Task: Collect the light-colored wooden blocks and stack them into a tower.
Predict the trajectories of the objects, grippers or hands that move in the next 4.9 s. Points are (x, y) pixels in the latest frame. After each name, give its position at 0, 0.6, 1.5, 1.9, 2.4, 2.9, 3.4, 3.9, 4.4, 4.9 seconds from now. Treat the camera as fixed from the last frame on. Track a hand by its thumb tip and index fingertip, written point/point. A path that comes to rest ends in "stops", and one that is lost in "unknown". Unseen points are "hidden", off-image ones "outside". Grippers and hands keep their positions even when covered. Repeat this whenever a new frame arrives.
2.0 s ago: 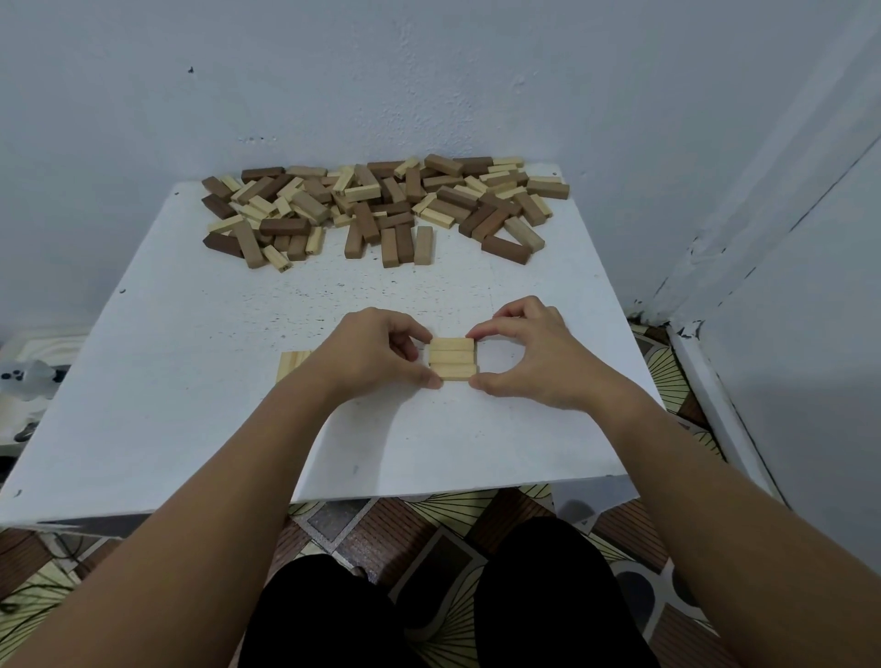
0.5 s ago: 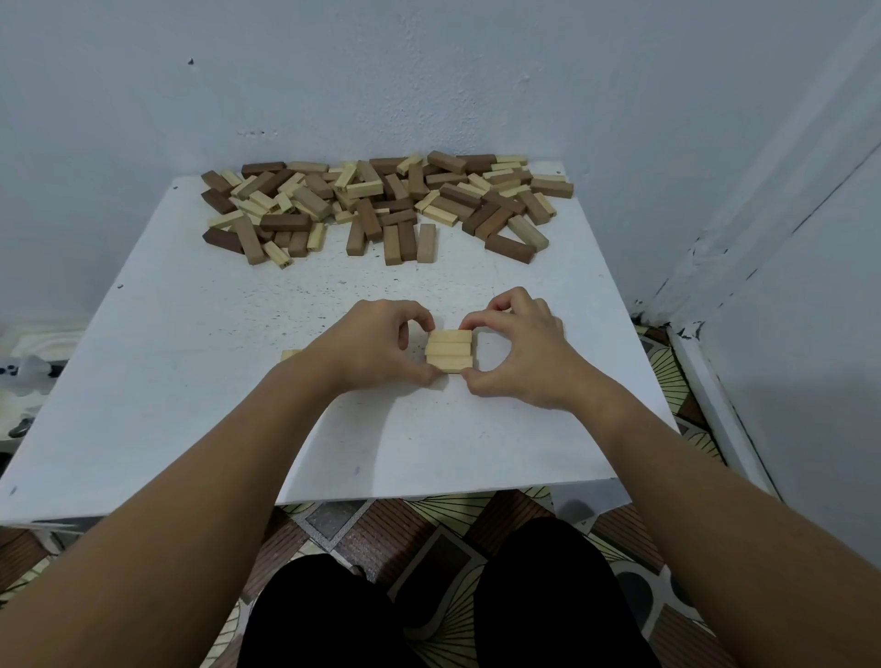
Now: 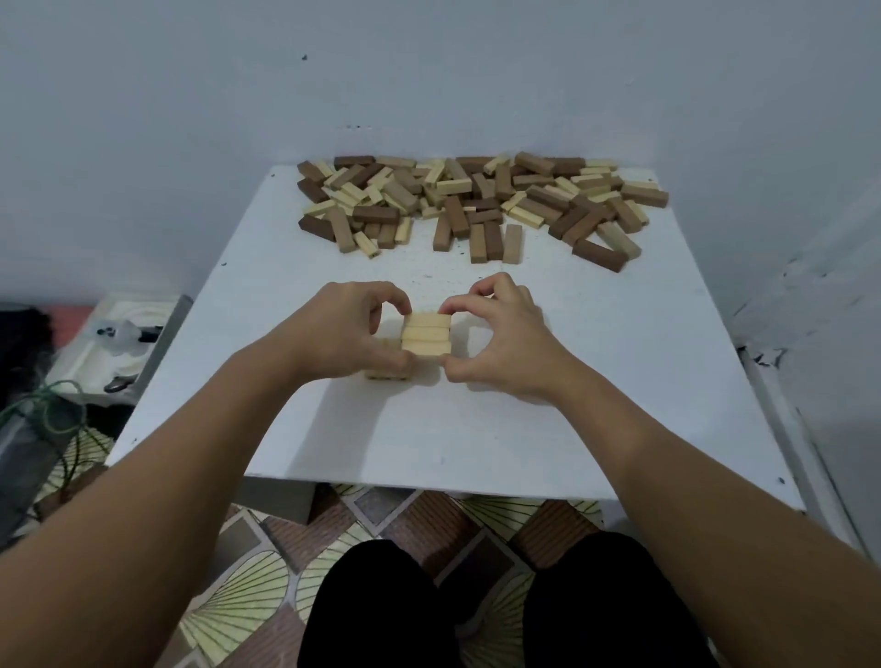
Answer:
row of three light wooden blocks: (427, 333) (387, 350) stops
light wooden block: (524, 216) (524, 216) (524, 216) (524, 216) (524, 216) (524, 216) (524, 216) (524, 216) (525, 216) (536, 253)
light wooden block: (538, 208) (538, 208) (538, 208) (538, 208) (538, 208) (538, 208) (538, 208) (538, 208) (538, 208) (514, 209)
left hand: (417, 360)/(413, 316) (375, 371)/(373, 330) (370, 370)/(358, 323) (357, 358)/(351, 345) (335, 347)/(354, 355) (338, 347)/(356, 357) (446, 233)/(444, 223) (527, 234)/(521, 230) (513, 229)/(504, 208) (519, 221)/(501, 212)
right hand: (439, 364)/(435, 316) (397, 375)/(398, 328) (400, 379)/(400, 331) (397, 380)/(402, 321) (394, 382)/(404, 322) (391, 385)/(404, 321) (506, 287)/(505, 262) (571, 255)/(567, 232) (548, 236)/(539, 211) (531, 260)/(549, 253)

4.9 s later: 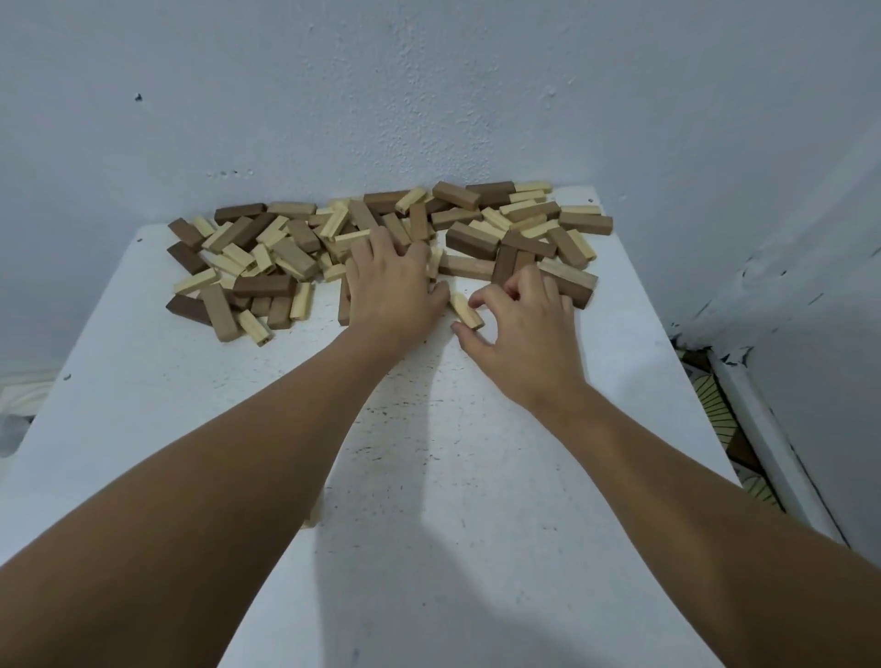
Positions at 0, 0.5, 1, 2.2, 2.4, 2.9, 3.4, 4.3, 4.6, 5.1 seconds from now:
light wooden block: (467, 311) (471, 307) (454, 336) (446, 320) (445, 321) (451, 322) (458, 361) (456, 376) stops
light wooden block: (435, 259) (433, 268) (460, 323) (460, 314) (460, 313) (465, 315) (474, 354) (472, 370) (474, 375) (475, 377)
light wooden block: (352, 241) (352, 241) (352, 241) (347, 237) (363, 246) (424, 318) (436, 375) (440, 378) stops
left hand: (442, 275)/(421, 263) (436, 272)/(417, 260) (424, 333)/(449, 310) (360, 254)/(361, 246) (365, 250)/(365, 238) (433, 314)/(431, 307) (429, 376)/(433, 352) (456, 407)/(438, 355) (461, 417)/(444, 359) (461, 412)/(449, 360)
right hand: (460, 325)/(481, 313) (465, 314)/(491, 318) (473, 319)/(478, 324) (448, 326)/(453, 304) (448, 327)/(453, 302) (452, 328)/(456, 307) (459, 366)/(469, 348) (466, 370)/(476, 339) (460, 378)/(478, 347) (467, 396)/(478, 354)

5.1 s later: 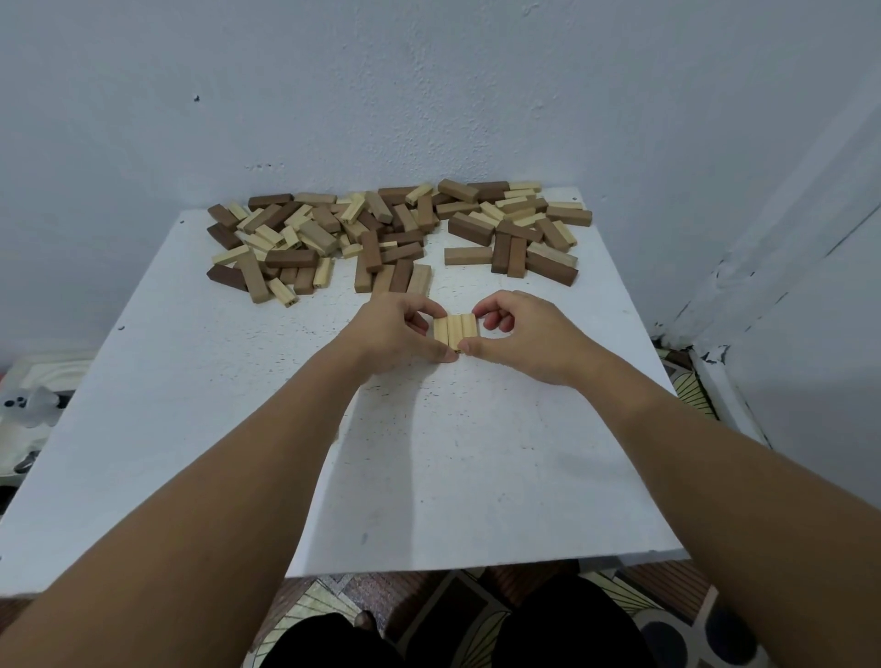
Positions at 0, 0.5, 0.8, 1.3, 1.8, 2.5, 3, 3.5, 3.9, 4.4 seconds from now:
left hand: (457, 358)/(448, 319) (458, 360)/(449, 318) (459, 361)/(449, 315) (458, 359)/(450, 316) (458, 359)/(451, 313) (460, 361)/(450, 316) (418, 269)/(428, 271) (400, 290)/(407, 263) (409, 298)/(415, 272) (423, 298)/(431, 282)
right hand: (462, 345)/(473, 314) (468, 355)/(473, 314) (469, 355)/(473, 309) (462, 358)/(472, 309) (462, 358)/(462, 305) (460, 357)/(460, 310) (511, 276)/(497, 246) (500, 280)/(496, 251) (494, 286)/(494, 259) (490, 285)/(488, 254)

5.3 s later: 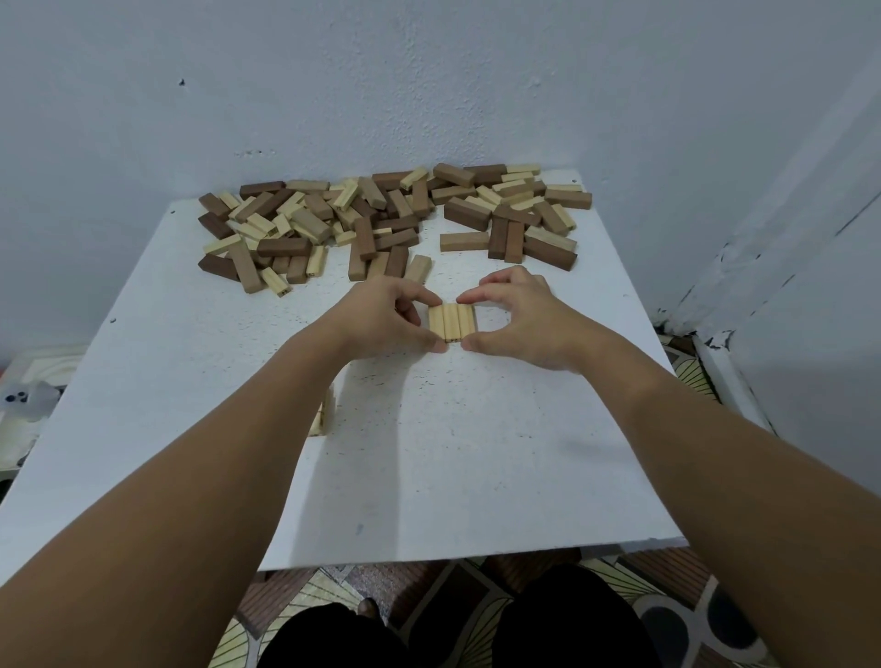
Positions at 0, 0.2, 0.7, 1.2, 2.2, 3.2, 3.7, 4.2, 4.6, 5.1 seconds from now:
light wooden block: (452, 322) (452, 322) (451, 322) (454, 322) (333, 348) (287, 405) stops
light wooden block: (467, 321) (467, 321) (466, 321) (469, 321) (350, 346) (304, 402) stops
light wooden block: (436, 322) (437, 322) (436, 322) (439, 322) (315, 348) (267, 407) stops
left hand: (450, 345)/(444, 305) (450, 345)/(444, 304) (452, 345)/(448, 305) (456, 344)/(450, 305) (336, 369)/(335, 319) (286, 426)/(286, 372) (286, 432)/(286, 379) (261, 445)/(266, 374) (251, 441)/(262, 396) (252, 451)/(275, 383)
right hand: (462, 341)/(457, 295) (461, 341)/(457, 296) (461, 342)/(454, 296) (454, 342)/(452, 296) (335, 372)/(338, 321) (291, 433)/(289, 379) (293, 433)/(294, 379) (289, 439)/(297, 363) (296, 445)/(309, 364) (298, 439)/(306, 372)

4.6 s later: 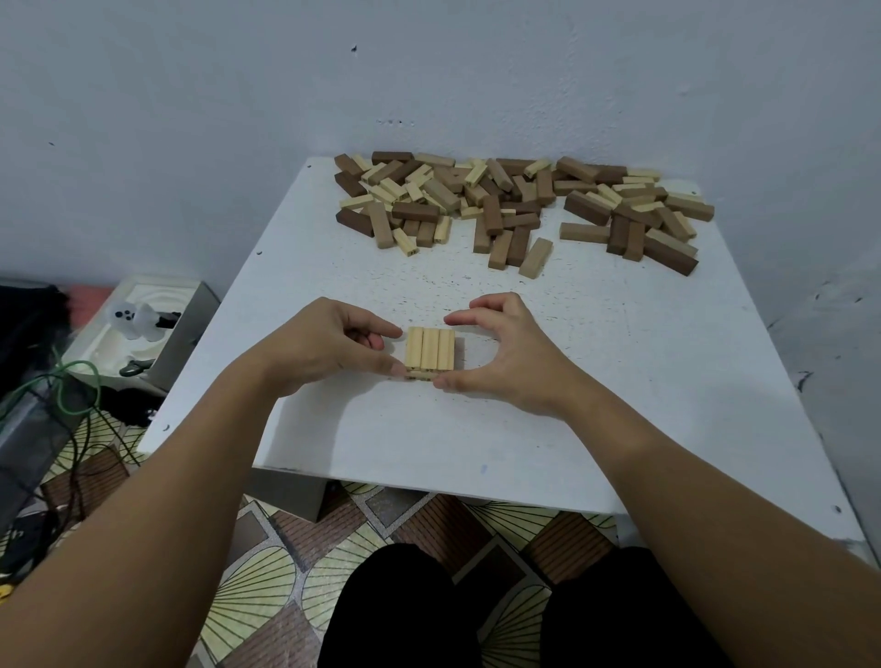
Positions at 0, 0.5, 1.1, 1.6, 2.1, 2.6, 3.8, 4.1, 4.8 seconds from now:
light wooden block: (405, 241) (405, 241) (405, 241) (405, 241) (405, 241) (413, 251) stops
light wooden block: (442, 229) (442, 229) (442, 229) (442, 229) (442, 229) (443, 230) (430, 260) stops
left hand: (399, 372)/(402, 338) (404, 380)/(416, 328) (407, 377)/(421, 333) (404, 289)/(401, 269) (419, 244)/(416, 234) (417, 260)/(418, 251) (426, 264)/(424, 252) stops
right hand: (436, 383)/(446, 317) (437, 379)/(444, 323) (435, 380)/(442, 329) (459, 313)/(461, 288) (472, 264)/(466, 248) (448, 258)/(443, 217) (446, 213)/(439, 201) (477, 207)/(467, 167) (458, 184)/(456, 185)

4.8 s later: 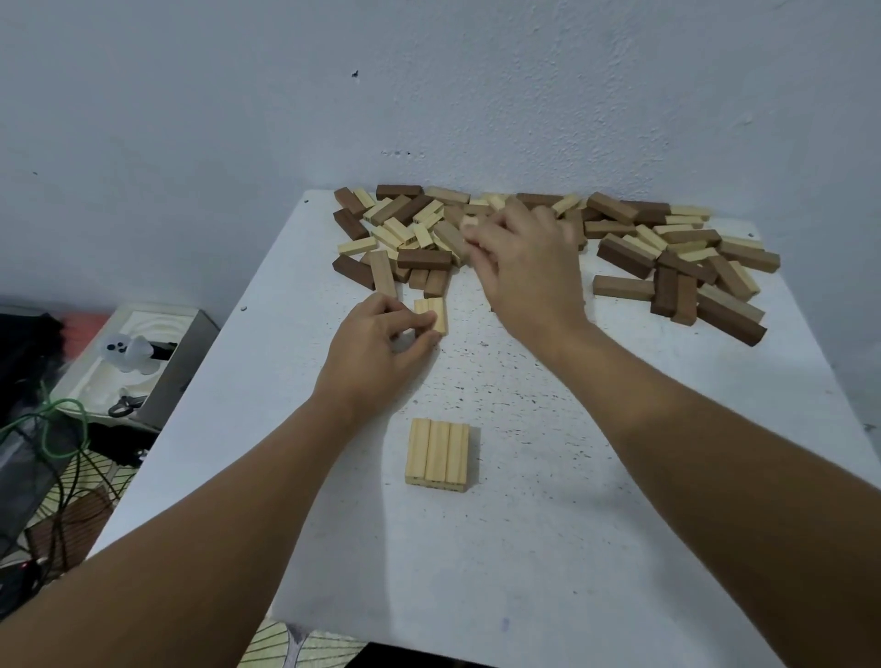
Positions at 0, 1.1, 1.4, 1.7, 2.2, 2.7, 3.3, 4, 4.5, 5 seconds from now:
light wooden block: (423, 314) (424, 322) (424, 321) (436, 317) (438, 313) (441, 314) (440, 315) (440, 315) (440, 317) (471, 338)
light wooden block: (438, 315) (439, 321) (437, 323) (442, 327) (442, 324) (442, 324) (441, 325) (441, 325) (440, 327) (470, 348)
light wooden block: (475, 225) (455, 320) (451, 328) (449, 338) (446, 335) (444, 336) (443, 338) (443, 337) (442, 339) (470, 361)
left hand: (433, 328)/(431, 311) (456, 345)/(427, 290) (455, 342)/(423, 301) (434, 350)/(433, 297) (434, 347)/(414, 294) (428, 345)/(412, 295) (428, 346)/(410, 299) (434, 344)/(414, 298) (431, 343)/(422, 300) (465, 364)/(458, 319)
right hand: (474, 239)/(471, 238) (461, 329)/(453, 324) (463, 326)/(456, 304) (468, 332)/(459, 301) (466, 336)/(469, 286) (461, 339)/(470, 281) (460, 342)/(472, 280) (459, 341)/(477, 275) (457, 339)/(471, 274) (483, 356)/(483, 290)

